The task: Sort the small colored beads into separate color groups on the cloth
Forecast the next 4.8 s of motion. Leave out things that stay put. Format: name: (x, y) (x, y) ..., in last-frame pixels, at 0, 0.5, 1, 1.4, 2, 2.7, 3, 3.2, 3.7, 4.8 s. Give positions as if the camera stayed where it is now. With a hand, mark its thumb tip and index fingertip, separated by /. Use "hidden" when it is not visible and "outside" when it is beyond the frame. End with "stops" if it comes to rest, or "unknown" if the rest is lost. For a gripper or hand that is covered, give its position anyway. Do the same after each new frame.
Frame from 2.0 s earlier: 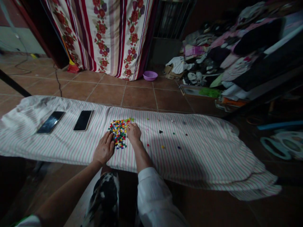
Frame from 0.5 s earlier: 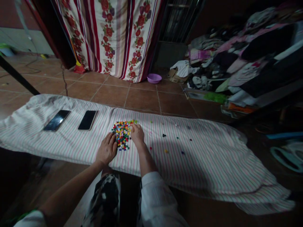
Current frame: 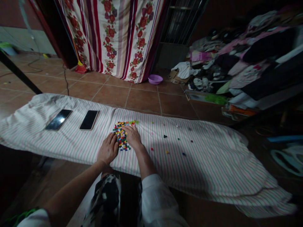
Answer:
right hand: (129, 133)/(121, 128) (130, 135)/(121, 134) (130, 135)/(122, 134) (130, 134)/(122, 131) (126, 133)/(121, 131) (125, 129)/(122, 128) (128, 127)/(125, 126) (127, 127)/(124, 127) (123, 128)/(122, 127) (123, 128)/(122, 127)

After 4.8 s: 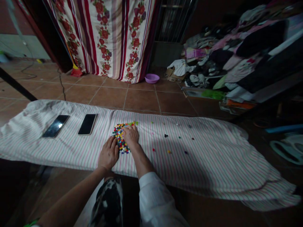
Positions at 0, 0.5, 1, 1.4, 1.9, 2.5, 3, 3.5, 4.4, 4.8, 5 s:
light blue bead: hidden hidden hidden hidden (140, 133) (202, 153) (199, 153) stops
left hand: (117, 148)/(119, 140) (117, 148)/(119, 140) (117, 148)/(119, 140) (117, 148)/(119, 140) (117, 150)/(120, 146) (116, 150)/(119, 147) (116, 150)/(118, 148) (117, 149)/(118, 143) (114, 148)/(115, 138) (112, 145)/(116, 142) (112, 144)/(116, 139)
right hand: (123, 131)/(121, 129) (123, 131)/(122, 131) (122, 132)/(120, 131) (122, 131)/(121, 131) (141, 137)/(137, 134) (205, 159)/(200, 153) (202, 157)/(196, 153) (201, 156)/(196, 151) (198, 171)/(192, 165) (161, 182)/(156, 176) (155, 181)/(151, 176)

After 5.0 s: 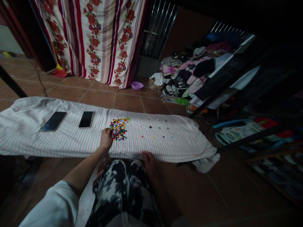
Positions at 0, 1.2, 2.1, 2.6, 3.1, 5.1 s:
left hand: (111, 133)/(114, 130) (119, 128)/(119, 124) (119, 133)/(117, 126) (119, 133)/(116, 126) (119, 134)/(117, 127) (114, 139)/(115, 136)
right hand: (145, 155)/(142, 153) (122, 128)/(119, 123) (126, 122)/(124, 121) (123, 121)/(122, 121) (122, 123)/(121, 122) (174, 140)/(171, 137)

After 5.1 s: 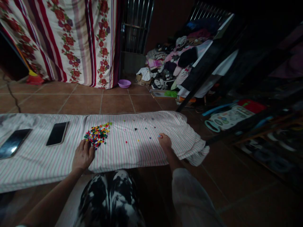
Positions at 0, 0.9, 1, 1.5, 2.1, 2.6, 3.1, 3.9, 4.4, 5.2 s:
dark green bead: hidden hidden hidden hidden hidden (106, 142) (142, 128) (146, 128) stops
left hand: (92, 151)/(93, 148) (93, 149)/(92, 141) stops
right hand: (161, 138)/(159, 135) (162, 138)/(160, 135) (161, 137)/(160, 134) (120, 143)/(117, 141) (106, 145)/(104, 142) (108, 144)/(106, 143) (143, 130)/(141, 128) (147, 130)/(145, 128) (148, 130)/(146, 126) (115, 136)/(111, 134)

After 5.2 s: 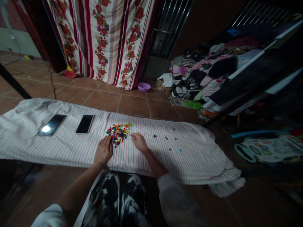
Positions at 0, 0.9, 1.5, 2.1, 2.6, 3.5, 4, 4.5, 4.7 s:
pink bead: hidden (127, 132) (138, 131) (144, 133) stops
right hand: (133, 138)/(129, 136) (128, 136)/(126, 135) (139, 134)/(136, 132) (146, 135)/(143, 133) (144, 135)/(141, 133) (141, 132)/(137, 131) (123, 136)/(120, 134) stops

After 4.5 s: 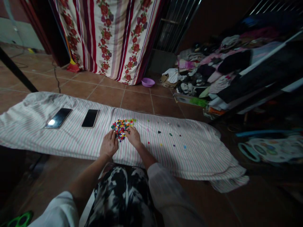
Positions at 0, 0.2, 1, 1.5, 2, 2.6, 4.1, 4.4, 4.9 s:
black bead: (125, 132) (127, 130) (159, 132) (159, 133) stops
red bead: hidden hidden hidden hidden hidden (126, 135) (149, 142) stops
right hand: (126, 131)/(125, 131) (128, 130)/(126, 131) (159, 133)/(158, 132) (161, 136)/(159, 133) (156, 133)/(154, 131) (127, 137)/(126, 135) (151, 145)/(148, 143) (150, 145)/(147, 141) (150, 144)/(147, 140)

